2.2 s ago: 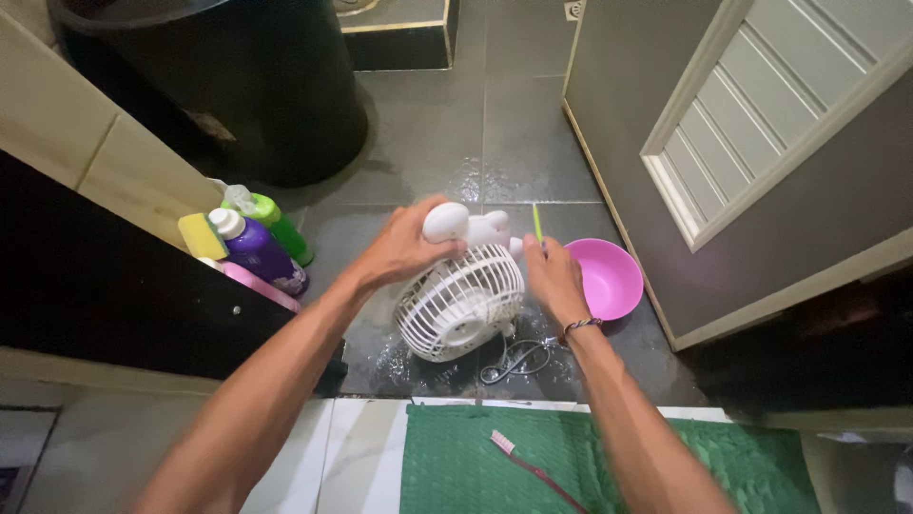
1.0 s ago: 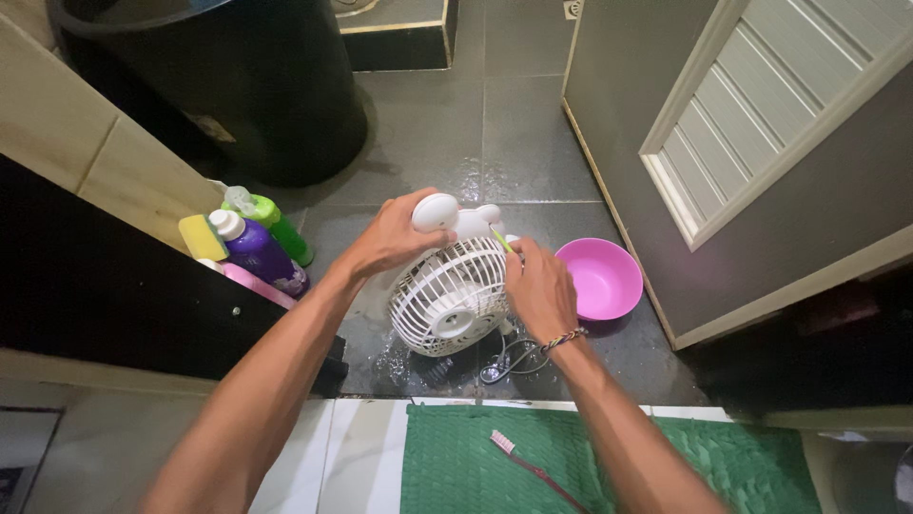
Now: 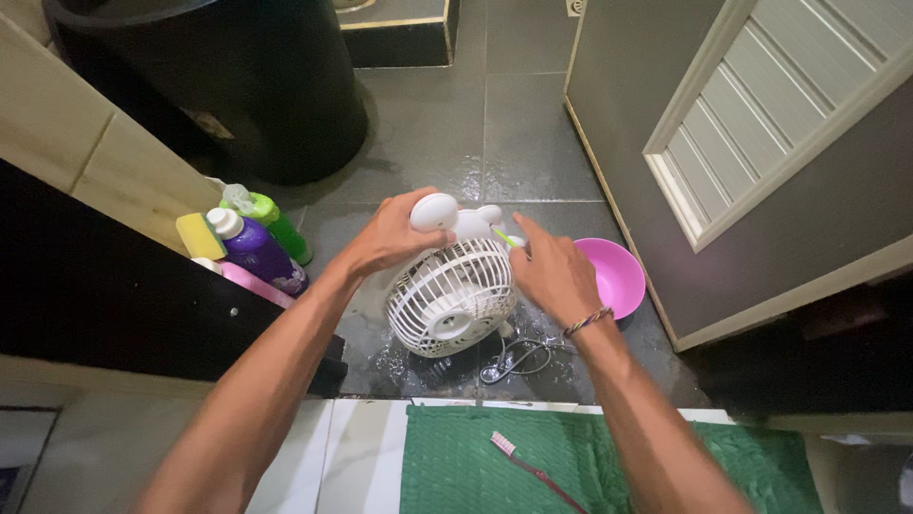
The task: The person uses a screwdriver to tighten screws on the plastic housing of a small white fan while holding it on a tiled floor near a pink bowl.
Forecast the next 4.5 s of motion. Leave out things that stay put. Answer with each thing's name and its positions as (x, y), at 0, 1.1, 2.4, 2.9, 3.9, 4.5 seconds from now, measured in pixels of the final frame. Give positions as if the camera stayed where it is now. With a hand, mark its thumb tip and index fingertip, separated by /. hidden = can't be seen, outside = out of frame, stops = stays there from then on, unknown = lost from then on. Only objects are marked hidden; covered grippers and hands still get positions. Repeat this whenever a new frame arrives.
left hand: (453, 240)/(449, 215) (470, 237)/(469, 208) (457, 237)/(458, 211) (457, 238)/(456, 213) (461, 240)/(459, 215) (473, 253)/(477, 215)
right hand: (519, 253)/(520, 213) (517, 251)/(505, 224) (519, 244)/(514, 237) (520, 244)/(519, 241) (526, 239)/(525, 248) (526, 249)/(539, 256)

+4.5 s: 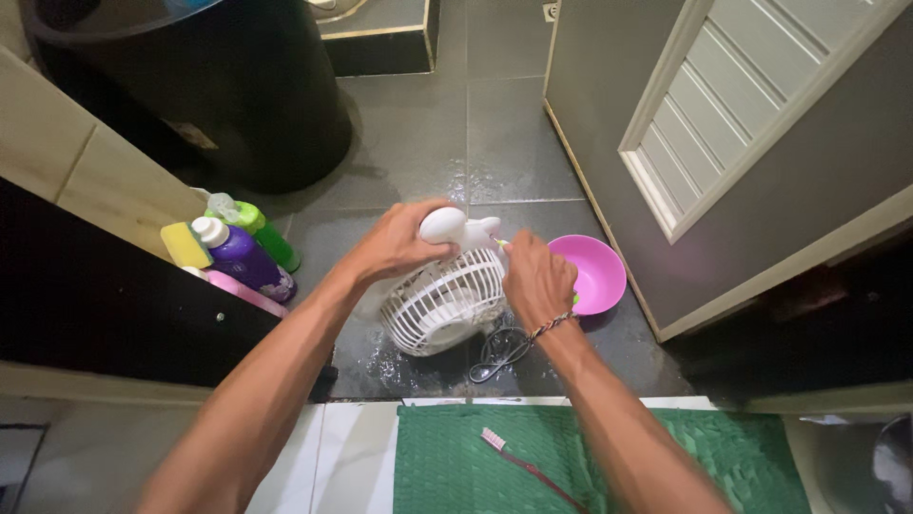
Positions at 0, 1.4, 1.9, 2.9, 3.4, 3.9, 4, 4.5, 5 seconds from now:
small white fan: (444, 290) (442, 279) (443, 276) (438, 274) (450, 282) (433, 298) (433, 298) (435, 296) (431, 307)
green screwdriver: (506, 247) (523, 255) (528, 253) (529, 260) (600, 269) (612, 257) (573, 245) (478, 222) (460, 226)
left hand: (456, 253)/(459, 216) (453, 257)/(463, 220) (456, 263)/(467, 223) (453, 278)/(467, 235) (439, 245)/(440, 212) (397, 253)/(404, 229) (396, 254)/(405, 229) (402, 257)/(406, 231) (447, 280)/(432, 226)
right hand: (509, 248)/(522, 255) (497, 245)/(502, 241) (495, 235)/(504, 229) (497, 241)/(495, 246) (570, 272)/(575, 279) (588, 253)/(586, 260) (552, 236)/(549, 229) (451, 237)/(461, 229) (432, 241)/(453, 230)

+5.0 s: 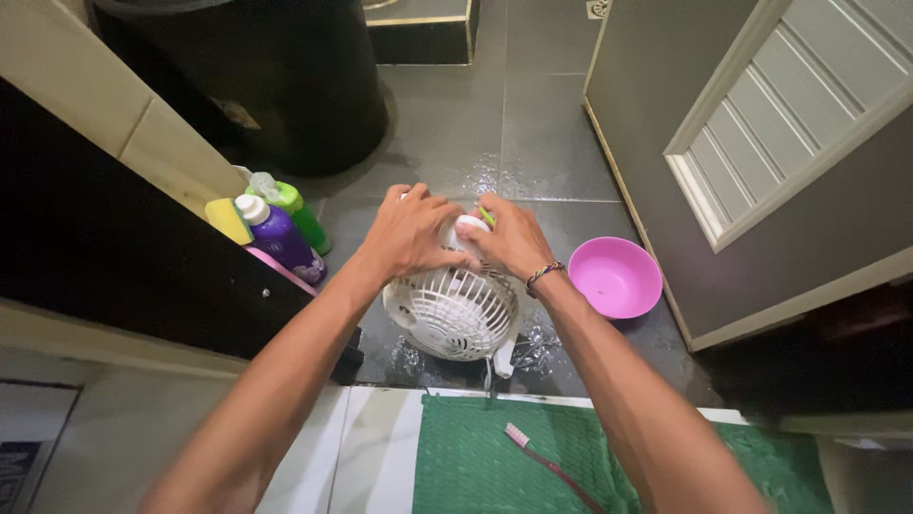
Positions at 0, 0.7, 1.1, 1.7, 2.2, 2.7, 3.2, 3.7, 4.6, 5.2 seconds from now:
green screwdriver: (488, 218) (553, 270) (516, 233) (488, 227) (516, 214) (458, 235) (438, 246) (457, 238) (569, 260) (561, 258)
left hand: (473, 272)/(460, 217) (417, 212)/(407, 234) (394, 238)/(401, 270) (424, 234)/(431, 226) (407, 223)/(416, 230) (403, 230)/(416, 238) (409, 231)/(418, 240) (407, 233)/(415, 238) (356, 261)/(387, 250) (434, 229)/(425, 226)
right hand: (459, 232)/(480, 222) (519, 271)/(528, 241) (491, 241)/(497, 239) (465, 248)/(478, 245) (512, 234)/(511, 215) (459, 248)/(458, 224) (448, 251)/(449, 248) (456, 241)/(454, 238) (527, 293)/(550, 278) (525, 293)/(550, 286)

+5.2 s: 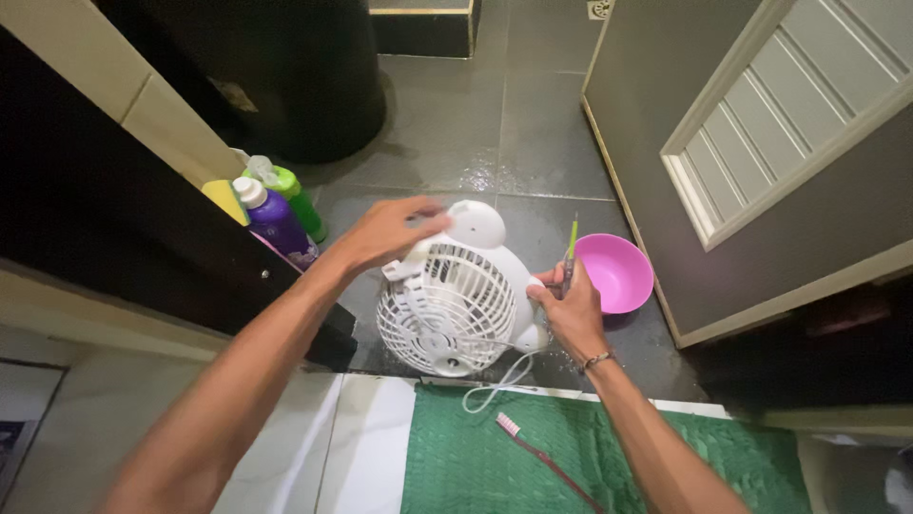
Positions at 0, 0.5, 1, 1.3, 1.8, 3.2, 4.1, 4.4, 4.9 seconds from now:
small white fan: (455, 297) (456, 295) (442, 293) (444, 291) (453, 293) (461, 298) (468, 294) (470, 298) (476, 298)
green screwdriver: (571, 253) (582, 215) (539, 246) (517, 251) (519, 248) (523, 245) (525, 238) (527, 242) (544, 244)
left hand: (447, 218)/(437, 216) (438, 231)/(435, 218) (403, 225)/(399, 222) (407, 220)/(397, 219) (422, 225)/(414, 228) (447, 226)/(427, 221) (451, 226)/(431, 223) (455, 226)/(429, 225) (459, 227)/(433, 226)
right hand: (533, 286)/(558, 280) (535, 242)/(559, 235) (547, 257)/(548, 254) (532, 258)/(525, 252) (525, 254)/(523, 262) (537, 257)/(547, 264) (533, 255)/(546, 258) (538, 246)/(552, 256) (550, 246)/(539, 261)

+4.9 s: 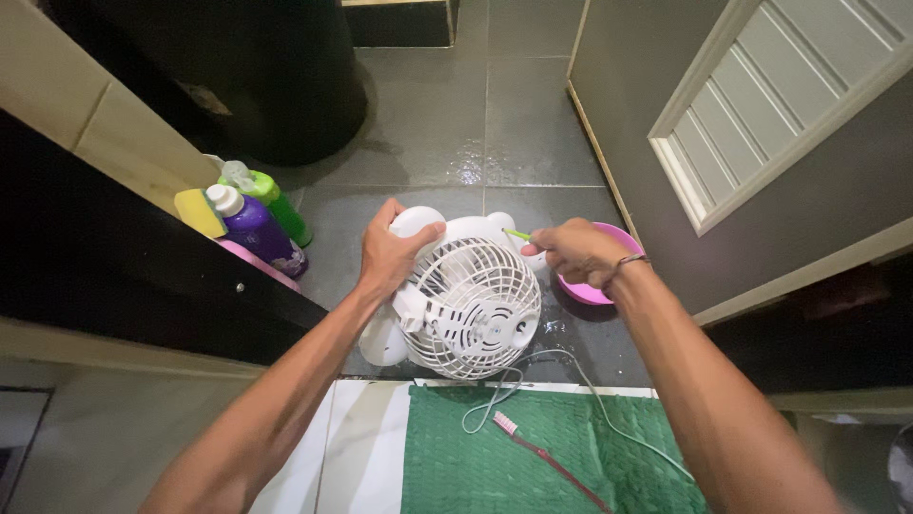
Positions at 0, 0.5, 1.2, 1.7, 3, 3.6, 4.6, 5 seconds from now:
green screwdriver: (529, 238) (516, 237) (529, 237) (549, 243) (548, 245) (530, 239) (536, 240) (549, 252)
left hand: (441, 226)/(414, 226) (443, 223)/(418, 221) (449, 224)/(424, 222) (452, 226)/(425, 226) stops
right hand: (536, 239)/(526, 255) (527, 244)/(543, 253) (531, 245)/(539, 254) (555, 237)/(549, 254) (555, 240)/(556, 266) (538, 254)/(553, 256) (546, 235)/(558, 255) (557, 252)/(551, 273)

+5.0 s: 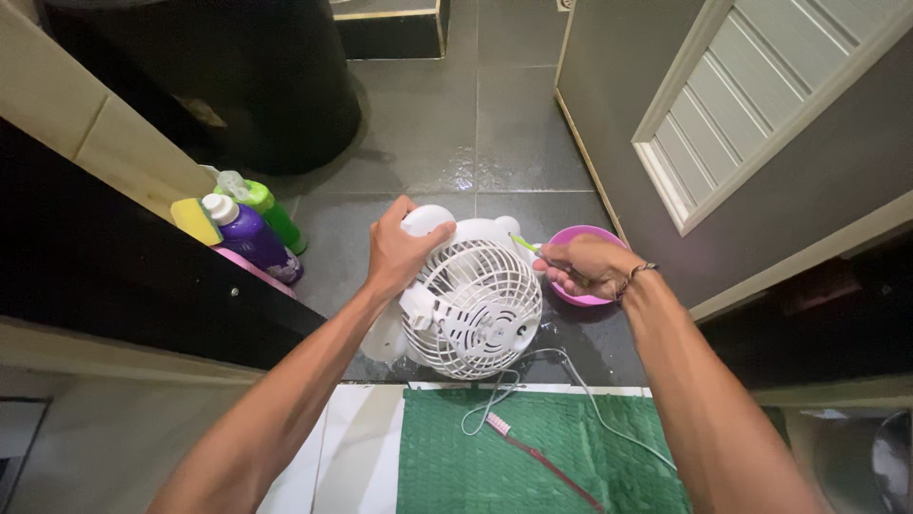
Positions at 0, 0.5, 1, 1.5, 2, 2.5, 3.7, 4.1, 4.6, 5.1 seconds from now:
green screwdriver: (539, 253) (524, 238) (528, 239) (522, 238) (531, 242) (522, 238) (529, 241) (534, 244) (528, 247) (526, 230)
right hand: (547, 253)/(542, 273) (536, 253)/(548, 253) (528, 245)/(536, 254) (531, 247)/(537, 228) (538, 246)/(531, 265) (532, 239)/(551, 251) (543, 238)/(549, 259) (538, 250)/(549, 265) (533, 247)/(547, 255) (532, 237)/(539, 258)

